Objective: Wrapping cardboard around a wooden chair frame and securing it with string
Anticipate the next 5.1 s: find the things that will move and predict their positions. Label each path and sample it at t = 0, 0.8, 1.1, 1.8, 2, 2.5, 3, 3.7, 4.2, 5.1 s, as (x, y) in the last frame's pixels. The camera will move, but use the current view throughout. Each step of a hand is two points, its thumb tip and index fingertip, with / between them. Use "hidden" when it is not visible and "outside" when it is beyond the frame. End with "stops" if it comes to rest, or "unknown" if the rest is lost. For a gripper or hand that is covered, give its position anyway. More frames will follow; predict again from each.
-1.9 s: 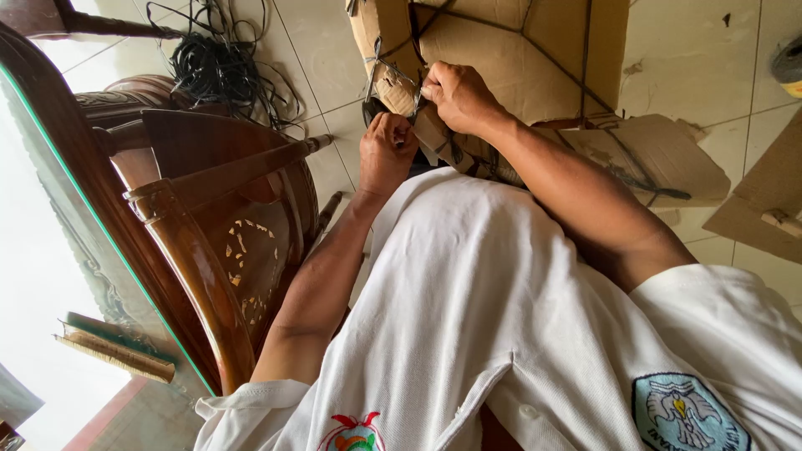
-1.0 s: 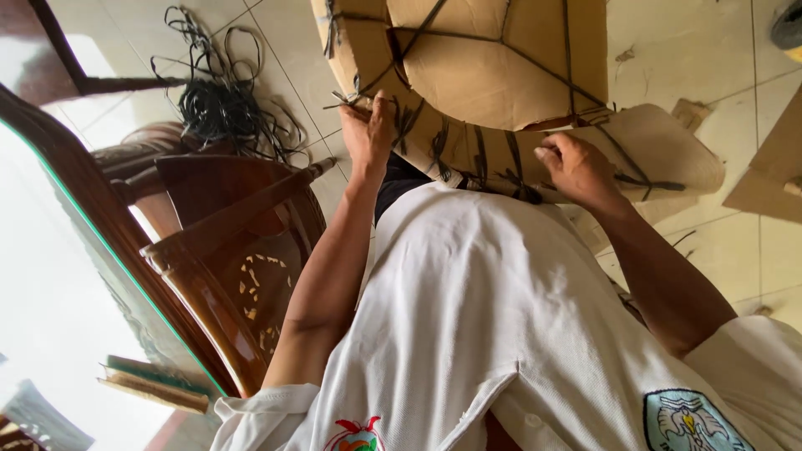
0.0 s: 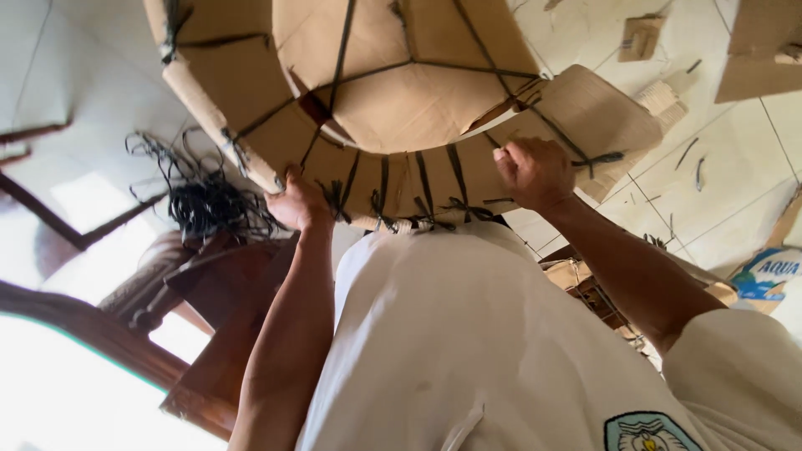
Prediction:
cardboard-wrapped wooden chair: (395, 94) (386, 73) (392, 56) (481, 52) (430, 55) (391, 76) (402, 82) (446, 85) (382, 121) (382, 121)
black string tie: hidden hidden hidden hidden hidden hidden hidden hidden (380, 224) (322, 216)
left hand: (292, 168)/(276, 177) (293, 169)/(283, 182) (290, 169)/(275, 177) (390, 187)/(358, 220) (402, 199)/(372, 215) (407, 191)/(372, 214) (406, 191)/(375, 210) (519, 240)/(512, 240) (430, 282)/(423, 275) (314, 236)/(333, 251)
right hand: (502, 152)/(511, 158) (508, 160)/(519, 163) (506, 160)/(513, 162) (532, 185)/(527, 176) (541, 172)/(526, 170) (526, 165)/(521, 162) (541, 174)/(528, 170) (562, 155)/(551, 156) (372, 198)/(368, 198) (319, 178)/(317, 181)

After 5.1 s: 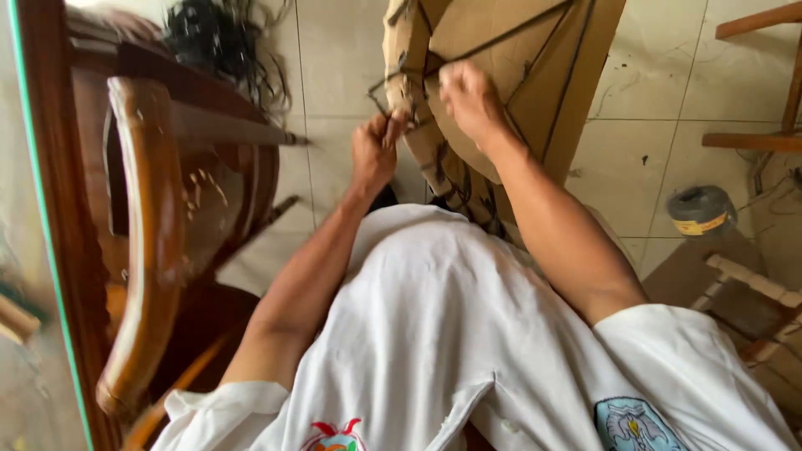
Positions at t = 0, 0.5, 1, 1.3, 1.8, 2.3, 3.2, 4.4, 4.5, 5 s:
black string tie: (414, 110) (400, 96) (421, 98) (409, 101) (405, 105) (406, 124) (415, 115) (424, 119) (425, 121) (410, 97)
left hand: (400, 114)/(393, 143) (394, 102)/(400, 101) (416, 136)/(409, 107) (417, 112)/(411, 123) (392, 88)/(396, 99) (391, 105)/(393, 121) (407, 142)/(413, 124) (404, 122)/(404, 135) (406, 117)/(410, 130) (420, 132)/(422, 126)
right hand: (445, 83)/(441, 83) (398, 119)/(403, 117) (419, 102)/(423, 114) (425, 109)/(412, 109) (418, 118)/(420, 126) (437, 101)/(430, 111) (414, 136)/(417, 141) (454, 88)/(447, 102) (463, 94)/(455, 107) (407, 101)/(415, 121)

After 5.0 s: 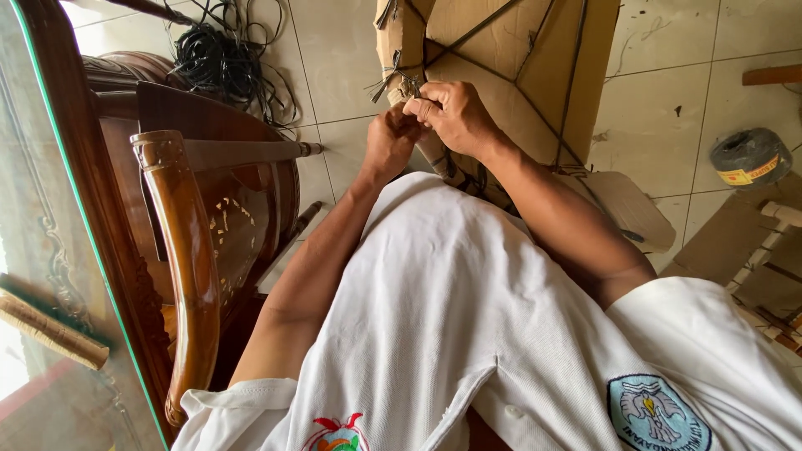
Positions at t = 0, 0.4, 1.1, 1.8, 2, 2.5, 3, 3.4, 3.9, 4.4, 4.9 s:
black string tie: (411, 95) (406, 103) (417, 114) (412, 100) (420, 104) (423, 125) stops
black string tie: (392, 73) (392, 73) (392, 73) (392, 73) (392, 73) (392, 73) (392, 73) (395, 74) (386, 75) (408, 56) (372, 42)
left hand: (428, 127)/(428, 121) (417, 113)/(421, 125) (412, 122)/(411, 103) (417, 135)/(416, 99) (415, 133)/(414, 101) (421, 135)/(416, 133) (417, 139)/(411, 138) (384, 103)/(364, 82) (373, 87)/(375, 92) (395, 51)/(392, 55) (385, 45)/(384, 52)
right hand: (408, 102)/(419, 119) (426, 115)/(417, 107) (427, 117)/(427, 112) (421, 129)/(425, 123) (425, 128)/(426, 127) (428, 122)/(425, 128) (432, 113)/(442, 117) (433, 85)/(438, 72) (390, 69)/(393, 83) outside (396, 49)/(394, 56)

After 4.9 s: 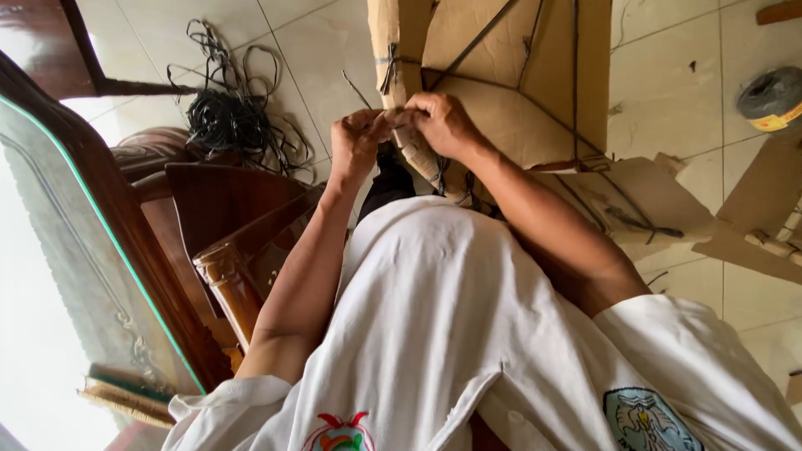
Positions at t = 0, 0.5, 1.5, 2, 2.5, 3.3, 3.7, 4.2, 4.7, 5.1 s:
black string tie: (378, 110) (397, 125) (395, 121) (409, 118) (413, 110) (398, 108) (401, 115) (409, 118) stops
left hand: (393, 116)/(393, 120) (378, 140)/(371, 154) (341, 115)/(317, 103) (389, 118)/(391, 116) (399, 116)/(404, 120) (400, 115)/(401, 124) (403, 125)/(402, 117) (401, 122)/(395, 112) (396, 124)/(398, 108) (398, 119)/(400, 108)
right hand: (403, 116)/(402, 122) (424, 95)/(419, 106) (431, 101)/(427, 111) (430, 99)/(428, 110) (429, 104)/(431, 108) (416, 112)/(423, 114) (422, 132)/(419, 132) (422, 124)/(420, 122) (421, 129)/(418, 126) (417, 134)/(413, 133)

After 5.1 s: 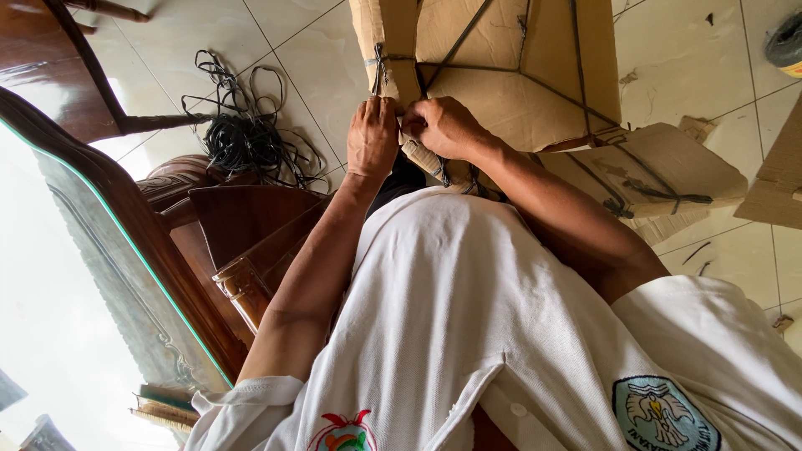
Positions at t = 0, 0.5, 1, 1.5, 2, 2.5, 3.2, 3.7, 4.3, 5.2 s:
black string tie: (378, 64) (378, 64) (378, 64) (378, 64) (378, 64) (378, 64) (378, 64) (375, 63) (383, 51) (375, 31)
left hand: (392, 116)/(392, 105) (394, 116)/(392, 114) (392, 126)/(392, 116) (392, 114)/(385, 112) (394, 119)/(390, 112) (386, 131)/(386, 114) (377, 129)/(379, 125) (373, 85)/(365, 93) (362, 61)/(364, 70) (374, 36)/(372, 27)
right hand: (412, 129)/(408, 128) (413, 115)/(389, 108) (410, 118)/(400, 109) (407, 115)/(392, 104) (411, 118)/(395, 110) (411, 111)/(410, 107) (418, 113)/(419, 109) (390, 50)/(394, 70) (403, 38)/(403, 48) (380, 65)/(381, 52)

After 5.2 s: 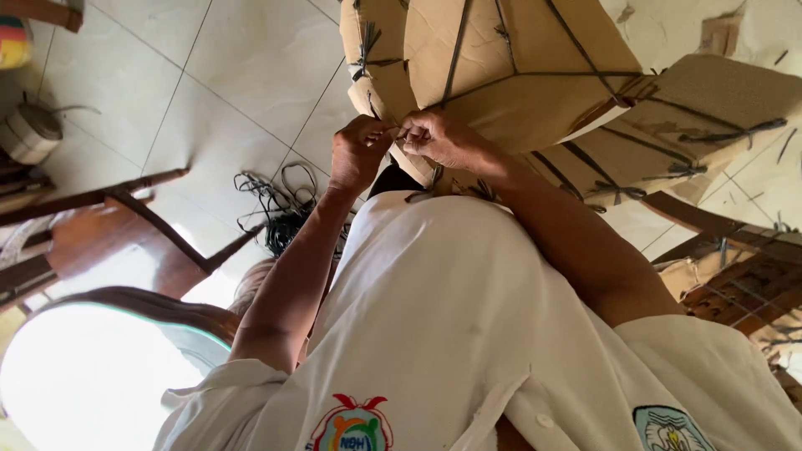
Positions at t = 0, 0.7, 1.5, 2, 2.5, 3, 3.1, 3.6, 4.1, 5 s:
left hand: (394, 133)/(389, 126) (381, 145)/(379, 140) (378, 159)/(368, 165) (374, 148)/(361, 159) (372, 154)/(363, 163) (384, 144)/(388, 149) (383, 142)/(388, 148) (397, 150)/(396, 138) (397, 137)/(393, 118) (392, 134)/(385, 138)
right hand: (405, 149)/(401, 136) (406, 124)/(407, 128) (407, 114)/(409, 122) (403, 108)/(403, 117) (412, 119)/(410, 120) (417, 122)/(415, 124) (419, 121)/(417, 124) (416, 126)/(418, 133) (402, 124)/(398, 113) (406, 127)/(409, 130)

